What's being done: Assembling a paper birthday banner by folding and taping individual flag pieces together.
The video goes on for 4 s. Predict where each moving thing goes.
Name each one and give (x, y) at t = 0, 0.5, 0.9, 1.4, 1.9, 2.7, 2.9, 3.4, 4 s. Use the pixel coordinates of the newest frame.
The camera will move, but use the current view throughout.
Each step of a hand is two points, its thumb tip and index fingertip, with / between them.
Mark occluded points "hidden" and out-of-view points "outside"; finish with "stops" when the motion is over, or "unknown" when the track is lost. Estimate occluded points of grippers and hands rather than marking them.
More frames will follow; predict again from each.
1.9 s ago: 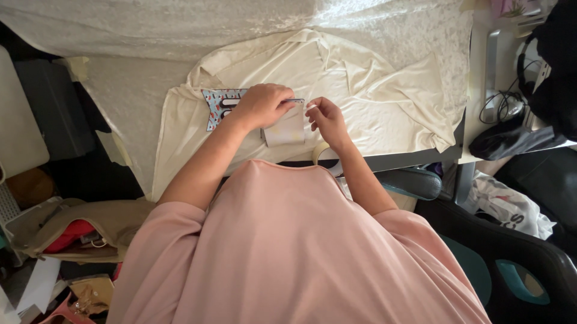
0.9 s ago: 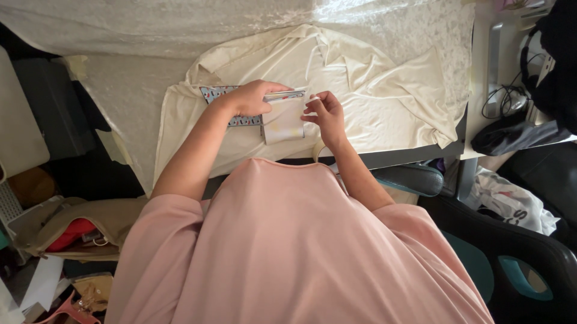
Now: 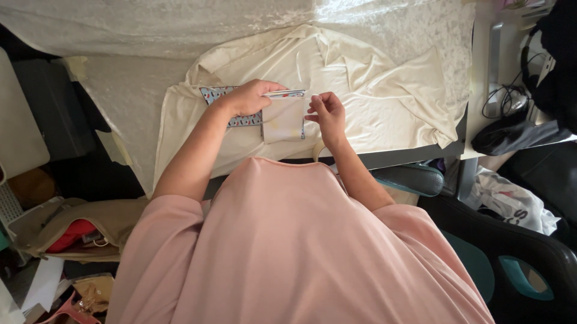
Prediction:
stack of paper banner flags: (284, 117) (284, 120) (298, 124) (315, 119) (322, 111) (328, 96) (325, 98) (338, 99) (337, 102)
blue letter H flag: (227, 106) (227, 106) (227, 106) (241, 107) (238, 128) (208, 122) (218, 114) (249, 136) (255, 135)
white banner ribbon: (315, 98) (315, 108) (315, 122) (329, 115) (239, 98) (166, 113) (164, 105) hidden hidden
left hand: (266, 104)/(288, 92) (268, 104)/(287, 94) (286, 109)/(293, 107) (234, 94)/(245, 82) (241, 93)/(237, 96) (142, 92)/(171, 74) (136, 92)/(170, 60) (222, 109)/(228, 89) (242, 115)/(242, 112)
right hand: (314, 96)/(315, 100) (325, 99)/(320, 92) (297, 112)/(290, 103) (316, 108)/(312, 103) (331, 99)/(327, 94) (340, 91)/(335, 77) (337, 94)/(332, 85) (343, 92)/(339, 90) (339, 97)/(336, 95)

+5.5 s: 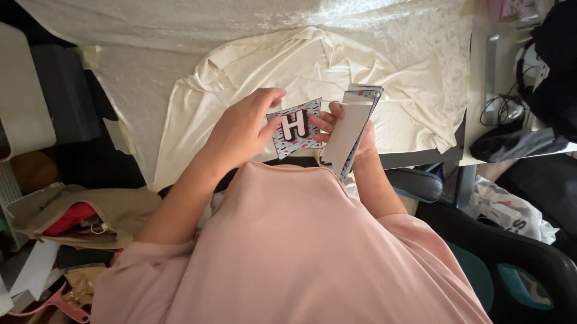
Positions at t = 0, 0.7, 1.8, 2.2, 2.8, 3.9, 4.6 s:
stack of paper banner flags: (352, 131) (340, 130) (339, 126) (344, 115) (331, 129) (302, 92) (302, 92)
blue letter H flag: (295, 129) (293, 131) (287, 111) (294, 109) (286, 123) (258, 127) (260, 128)
left hand: (280, 120)/(282, 95) (281, 113)/(269, 110) (256, 91)/(265, 97) (244, 91)/(245, 87) (282, 113)/(276, 90) (269, 103)/(269, 101) (271, 106)/(273, 105)
right hand: (349, 107)/(341, 116) (339, 114)/(334, 120) (342, 109)/(335, 115) (347, 108)/(339, 109) (337, 115)/(330, 117) (309, 99)/(305, 96) (284, 106)/(286, 114)

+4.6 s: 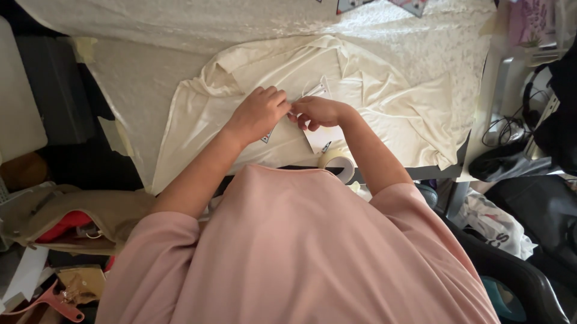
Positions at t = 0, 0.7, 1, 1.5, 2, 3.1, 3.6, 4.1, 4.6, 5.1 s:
blue letter H flag: (268, 134) (260, 131) (265, 133) (267, 125) stops
white banner ribbon: (288, 106) (286, 104) (285, 104) (280, 100) (277, 100) (250, 101) (249, 104) (246, 106) (276, 101) (244, 102)
left hand: (280, 113)/(283, 111) (280, 104)/(277, 105) (281, 107)/(279, 107) (279, 103)/(276, 102) (264, 99)/(263, 101) (251, 102)/(244, 100) (239, 114)/(237, 114) (243, 100)/(252, 114) (243, 103)/(250, 109) (241, 107)/(237, 104)
right hand: (292, 112)/(294, 120) (288, 108)/(290, 109) (290, 111)/(292, 108) (293, 107)/(295, 107) (292, 110)/(294, 107) (288, 109)/(288, 109) (292, 105)/(294, 106) (289, 106)/(289, 106) stops

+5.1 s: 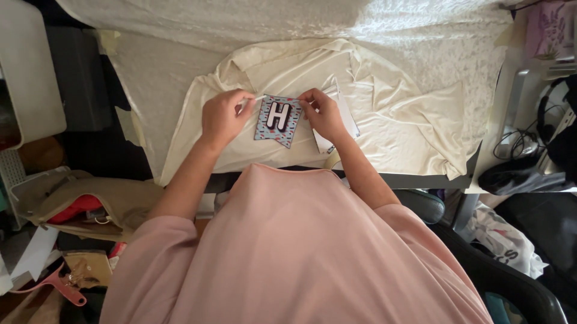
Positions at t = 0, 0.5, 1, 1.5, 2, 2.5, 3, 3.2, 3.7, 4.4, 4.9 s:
stack of paper banner flags: (341, 117) (341, 117) (341, 117) (316, 107) (322, 117) (326, 161) (337, 212) (345, 213) (347, 188) (300, 190) (299, 215)
blue letter H flag: (278, 119) (266, 130) (285, 129) (287, 131) (296, 128) (314, 157) (322, 157) (331, 156) (335, 139) hidden hidden
white banner ribbon: (257, 97) (241, 107) (251, 108) hidden hidden hidden hidden hidden hidden (343, 125) (333, 138)
left hand: (254, 102)/(250, 99) (232, 107)/(228, 106) (234, 107)/(229, 104) (271, 120)/(268, 103) (272, 115)/(269, 113) (293, 133)/(288, 127) (306, 122)/(285, 128) (296, 126)/(288, 130) (289, 118)/(277, 120) (292, 124)/(296, 107) (307, 165)/(305, 128)
right hand: (301, 103)/(300, 102) (313, 97)/(309, 92) (292, 107)/(288, 105) (305, 126)/(337, 86) (316, 126)/(345, 83) (351, 145)/(315, 100) (353, 159)/(306, 113) (355, 154)/(311, 107) (357, 136)/(333, 86) (313, 127)/(324, 94) (306, 152)/(314, 110)

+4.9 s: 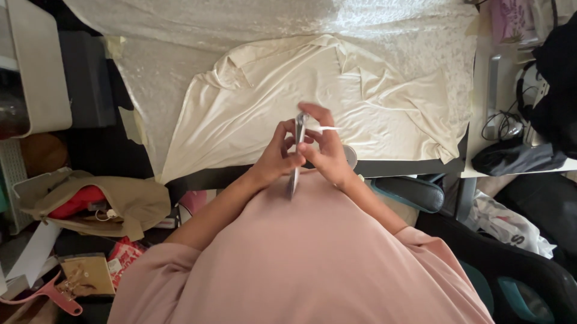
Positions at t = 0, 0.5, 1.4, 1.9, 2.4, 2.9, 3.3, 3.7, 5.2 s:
stack of paper banner flags: (297, 151) (298, 152) (292, 147) (300, 147) (299, 153) (303, 151) (299, 123) (305, 124) (283, 144)
white banner ribbon: (326, 129) (325, 130) (338, 127) (332, 133) (335, 131) (323, 126) (313, 118) (309, 123) (294, 126)
left hand: (303, 159)/(300, 126) (306, 162)/(300, 141) (298, 160)/(296, 109) (288, 133)/(300, 123) (271, 125)/(285, 125) (292, 130)/(295, 124) (298, 127)/(298, 116) (300, 131)/(301, 117) (264, 111)/(268, 111)
right hand: (302, 144)/(307, 104) (301, 136)/(299, 113) (313, 124)/(312, 124) (304, 128)/(309, 127) (306, 135)/(310, 133) (307, 132)/(311, 130) (327, 142)/(334, 128) (311, 130)/(314, 127) (311, 131)/(313, 134)

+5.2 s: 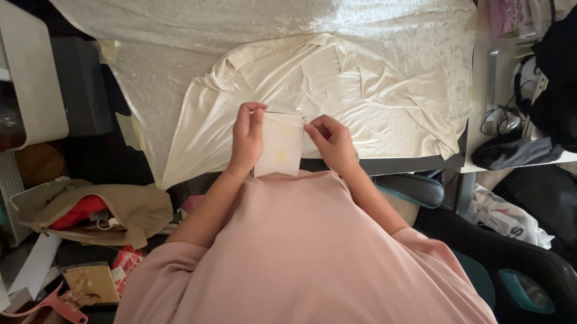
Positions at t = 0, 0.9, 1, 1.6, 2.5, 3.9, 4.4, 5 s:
stack of paper banner flags: (279, 142) (287, 144) (287, 144) (290, 146) (290, 136) (294, 136) (286, 138) (289, 146)
left hand: (259, 109)/(263, 109) (274, 119)/(294, 122) (286, 127)/(289, 125) (275, 124)/(277, 122) (276, 121)/(284, 121) (282, 123)/(291, 124) (265, 123)/(276, 118) (285, 133)/(291, 129)
right hand: (307, 128)/(310, 131) (292, 125)/(296, 128) (292, 126)/(297, 127) (316, 129)/(317, 132) (302, 126)/(302, 125) (297, 131)/(296, 128) (316, 129)/(316, 130) (296, 137)/(297, 136)

